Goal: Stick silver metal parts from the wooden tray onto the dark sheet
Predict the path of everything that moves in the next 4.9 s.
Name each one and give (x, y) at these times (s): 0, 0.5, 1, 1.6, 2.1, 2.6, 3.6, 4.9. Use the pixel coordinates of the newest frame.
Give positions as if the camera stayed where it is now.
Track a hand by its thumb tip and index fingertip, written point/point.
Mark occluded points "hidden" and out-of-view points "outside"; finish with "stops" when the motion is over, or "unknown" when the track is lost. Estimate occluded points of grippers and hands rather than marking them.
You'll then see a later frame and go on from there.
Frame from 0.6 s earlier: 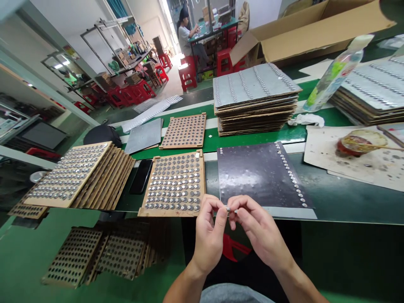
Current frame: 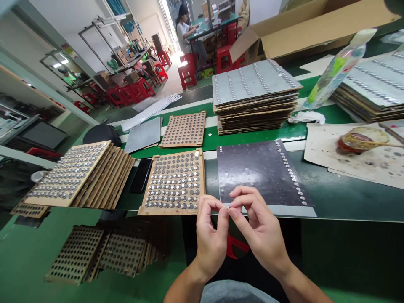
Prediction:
small silver metal disc: (228, 207) (227, 206) (226, 205) (229, 187) (229, 174) (221, 150) hidden hidden
left hand: (223, 204)/(225, 214) (220, 202)/(223, 213) (221, 202)/(224, 212) (166, 177)/(170, 181) (162, 170)/(159, 171) (185, 183)/(188, 186) (224, 199)/(226, 207) (219, 202)/(224, 208)
right hand: (231, 206)/(230, 208) (232, 209)/(231, 212) (229, 203)/(230, 208) (229, 186)/(231, 185) (229, 171)/(230, 174) (218, 149)/(221, 146) (233, 207)/(232, 201) (234, 211)/(236, 210)

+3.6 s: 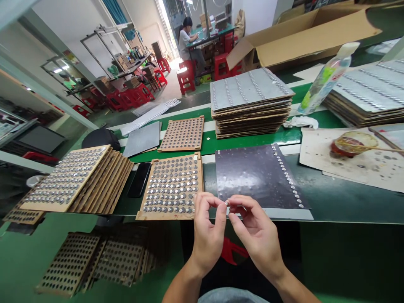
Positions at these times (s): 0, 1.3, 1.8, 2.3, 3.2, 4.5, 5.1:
right hand: (230, 210)/(229, 204) (231, 214)/(233, 212) (237, 206)/(239, 215) (240, 201)/(240, 211) (232, 210)/(233, 217) (235, 201)/(234, 206) (232, 193)/(230, 202)

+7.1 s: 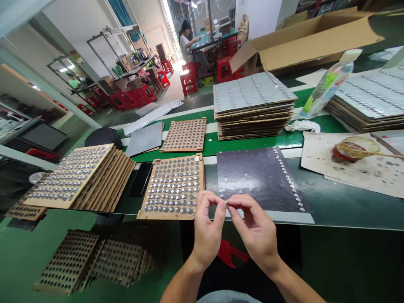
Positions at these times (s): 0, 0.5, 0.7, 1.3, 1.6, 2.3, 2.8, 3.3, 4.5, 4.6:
small silver metal disc: (226, 202) (226, 204) (227, 205) (229, 210) (228, 208) (229, 206) (227, 172) (223, 156) hidden hidden
left hand: (222, 197)/(223, 207) (220, 202)/(222, 210) (220, 203)/(223, 211) (223, 207)/(226, 215) (224, 206)/(226, 214) (224, 202)/(226, 213) (176, 173)/(179, 176) (174, 173)/(175, 176) (218, 192)/(220, 201) (218, 193)/(220, 203)
right hand: (230, 206)/(229, 203) (230, 204)/(230, 210) (233, 204)/(232, 208) (234, 203)/(232, 213) (231, 207)/(230, 211) (232, 209)/(231, 212) (227, 175)/(227, 174) (222, 158)/(225, 155) (227, 199)/(225, 200) (226, 203)/(225, 199)

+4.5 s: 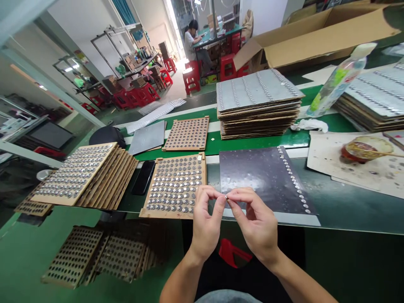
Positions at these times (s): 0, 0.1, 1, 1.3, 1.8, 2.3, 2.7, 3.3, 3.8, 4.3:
dark sheet: (262, 179) (262, 179) (262, 179) (262, 179) (262, 179) (262, 179) (262, 179) (262, 179) (261, 181) (243, 176)
small silver metal disc: (226, 197) (226, 198) (229, 203) (230, 206) (230, 206) (230, 205) (232, 205) hidden hidden hidden
left hand: (221, 192)/(223, 202) (221, 193)/(223, 203) (222, 200)/(226, 209) (224, 203)/(228, 212) (223, 201)/(228, 211) (222, 201)/(226, 211) (222, 198)/(226, 209) (171, 174)/(169, 175) (171, 171)/(166, 169) (171, 173)/(166, 172)
right hand: (230, 200)/(228, 201) (229, 204)/(228, 199) (242, 199)/(238, 204) (247, 200)/(240, 201) (239, 206)/(236, 204) (235, 209)/(234, 213) (235, 206)/(235, 207) (320, 198)/(313, 193) (312, 195)/(299, 189) (287, 192)/(279, 186)

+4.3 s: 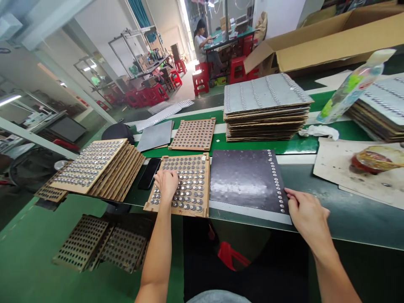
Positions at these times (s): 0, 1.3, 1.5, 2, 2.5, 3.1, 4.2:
small silver metal disc: hidden (253, 220) (249, 218) (246, 217) (247, 222) (247, 222) (245, 219)
left hand: (176, 171)/(171, 170) (251, 214)/(247, 224) (245, 212)/(243, 223) (241, 214)/(241, 224) (241, 217)/(242, 227) (242, 216)/(243, 227) (240, 210)/(241, 224)
right hand: (290, 197)/(282, 191) (257, 222)/(255, 223) (250, 225)/(252, 218) (257, 220)/(254, 226) (261, 217)/(256, 224) (260, 215)/(253, 225) (248, 220)/(246, 226)

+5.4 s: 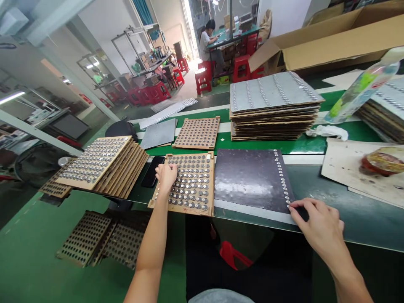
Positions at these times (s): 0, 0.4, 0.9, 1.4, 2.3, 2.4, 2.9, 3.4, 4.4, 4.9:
small silver metal disc: hidden hidden (252, 213) (253, 216) (255, 218) (255, 218) (256, 221) (255, 218) (290, 202) (289, 202)
left hand: (176, 165)/(170, 163) (178, 164)/(178, 165) (248, 208)/(246, 215) (246, 210)/(245, 219) (247, 212)/(248, 223) (248, 213)/(248, 224) (250, 214)/(250, 226) (247, 210)/(246, 222) (199, 168)/(200, 172) (200, 163)/(196, 163)
right hand: (289, 207)/(290, 207) (289, 204)/(288, 206) (256, 214)/(254, 215) (256, 221)/(256, 219) (266, 217)/(261, 221) (268, 215)/(262, 220) (264, 214)/(260, 227) (260, 220)/(257, 227) (293, 203)/(292, 201) (291, 204)/(290, 202)

